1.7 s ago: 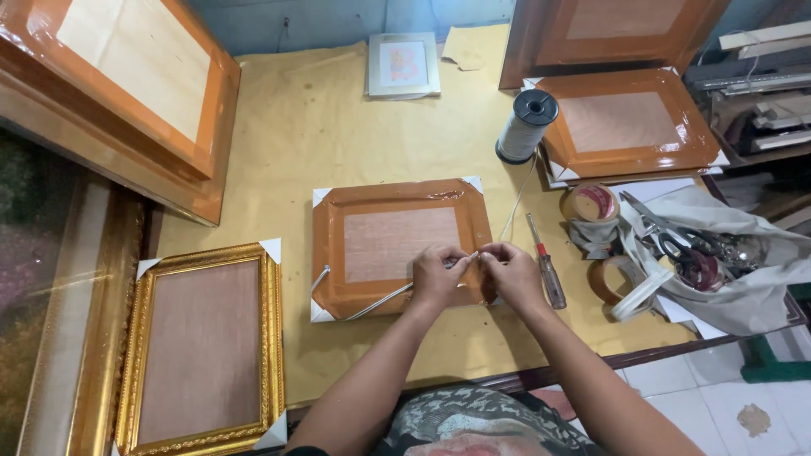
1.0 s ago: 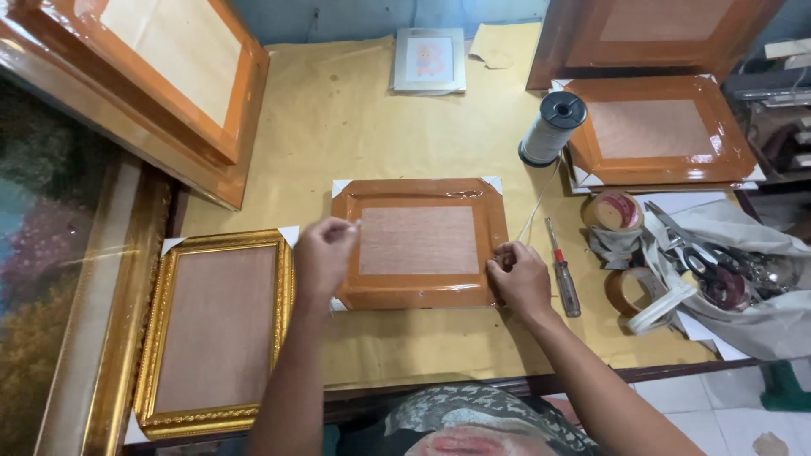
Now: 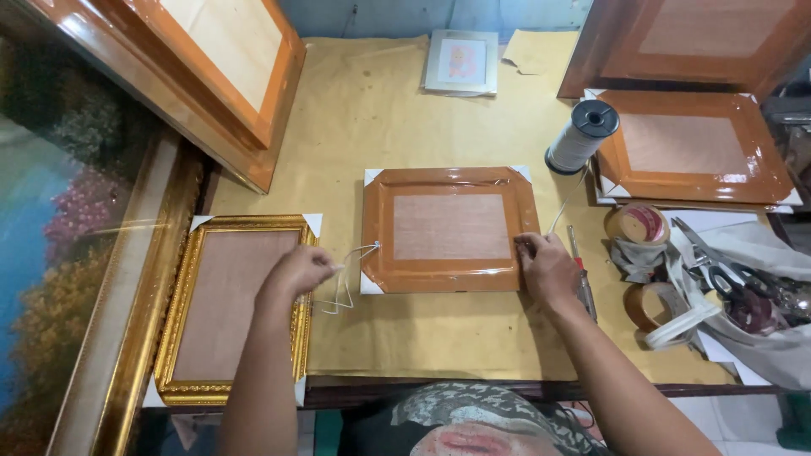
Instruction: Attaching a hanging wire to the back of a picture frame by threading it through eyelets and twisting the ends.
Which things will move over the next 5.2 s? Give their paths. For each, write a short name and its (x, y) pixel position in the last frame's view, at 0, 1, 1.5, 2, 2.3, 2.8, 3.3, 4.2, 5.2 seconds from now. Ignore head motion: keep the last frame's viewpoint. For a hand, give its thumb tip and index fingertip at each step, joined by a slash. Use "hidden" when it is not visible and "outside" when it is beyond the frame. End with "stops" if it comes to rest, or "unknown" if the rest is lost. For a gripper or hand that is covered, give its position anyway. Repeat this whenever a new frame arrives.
white hanging cord: (345, 276) (421, 268) (429, 270) stops
left hand: (335, 276)/(336, 274) (524, 233)/(520, 234) (527, 247)/(523, 246) (523, 252)/(522, 249) (525, 250)/(522, 248) (528, 248)/(523, 246) (526, 247)/(522, 248) (524, 250)/(520, 248) (530, 250)/(527, 245)
right hand: (520, 250)/(517, 241) (526, 249)/(532, 237) (542, 254)/(545, 236) stops

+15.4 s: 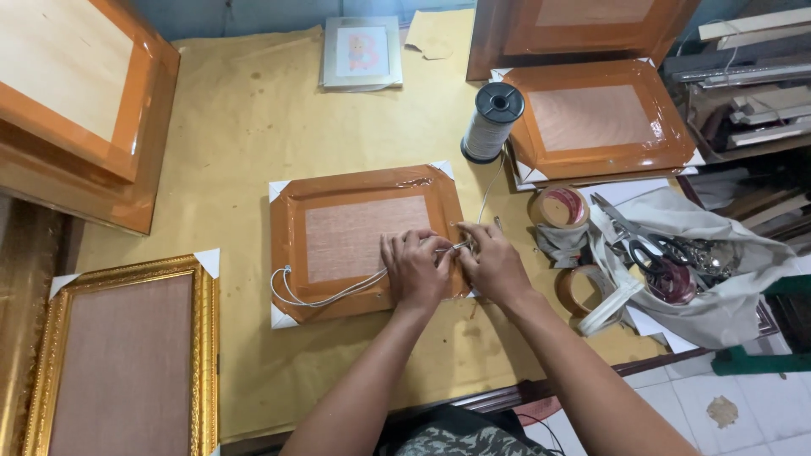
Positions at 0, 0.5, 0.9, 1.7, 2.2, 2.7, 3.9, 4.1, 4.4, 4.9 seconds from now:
picture frame with brown-taped back and white corners: (367, 241) (369, 239) (369, 239) (369, 243) (373, 244) (378, 246) (388, 262) stops
white hanging cord: (350, 291) (375, 258) (376, 259) (389, 287) (396, 291) (406, 289) (392, 282) (396, 279) (398, 286) (395, 289)
left hand: (450, 256)/(447, 249) (451, 256)/(446, 249) (447, 258)/(443, 247) (394, 323)/(387, 293) (392, 319)/(387, 296) (403, 319)/(398, 293) (416, 286)/(418, 280) (423, 282)/(428, 275) (434, 279)/(434, 272) (444, 261)/(432, 249)
right hand: (464, 250)/(461, 231) (475, 234)/(474, 249) (468, 240)/(462, 244) (440, 257)/(446, 241) (489, 250)/(489, 232) (466, 287)/(470, 286) (431, 284)/(423, 280) (437, 281)/(430, 275) (441, 281)/(431, 273) (453, 296)/(441, 248)

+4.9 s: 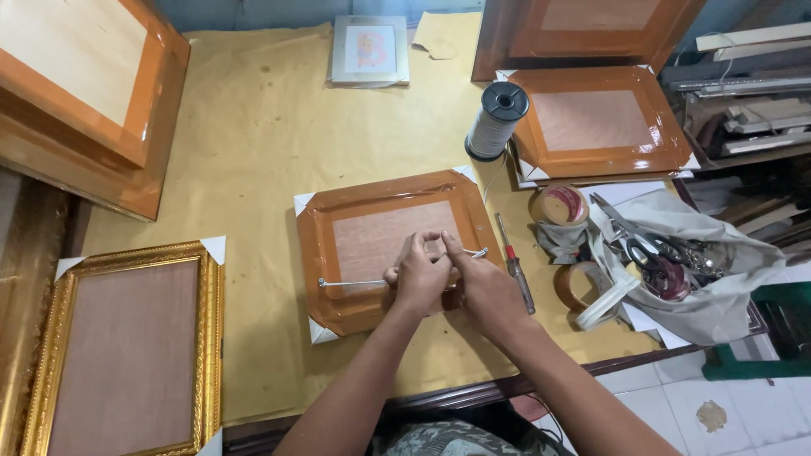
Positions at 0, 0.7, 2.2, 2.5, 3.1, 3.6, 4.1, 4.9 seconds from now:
picture frame with brown-taped back and white corners: (397, 250) (397, 250) (401, 248) (403, 248) (414, 244) stops
left hand: (448, 252)/(437, 241) (450, 254)/(448, 241) (456, 265)/(446, 280) (456, 257)/(446, 274) (458, 271)/(456, 270) (460, 271)/(456, 263) (467, 252)/(457, 241) (476, 258)/(462, 249)
right hand: (458, 284)/(447, 237) (457, 266)/(457, 246) (514, 245)/(510, 251) (472, 260)/(469, 268) (467, 267)/(461, 260) (471, 267)/(463, 259) (482, 285)/(473, 235) (481, 266)/(489, 236)

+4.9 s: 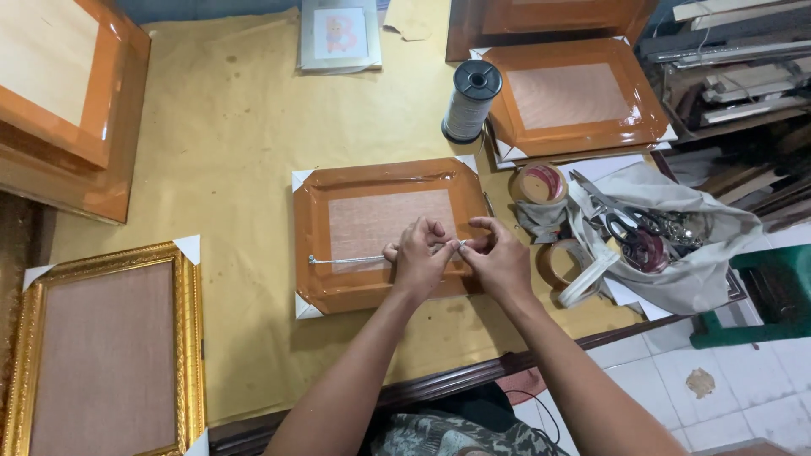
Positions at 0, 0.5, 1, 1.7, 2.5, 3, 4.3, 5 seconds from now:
left hand: (456, 245)/(441, 236) (455, 251)/(453, 242) (460, 251)/(463, 245) (462, 247)/(456, 252) (449, 251)/(449, 250) (455, 250)/(458, 241) (461, 256)/(461, 248) (461, 255)/(460, 251)
right hand: (461, 253)/(468, 222) (483, 245)/(486, 232) (476, 243)/(466, 234) (480, 242)/(477, 237) (466, 259)/(462, 255) (466, 263)/(461, 259) (473, 257)/(462, 248) (486, 235)/(489, 216)

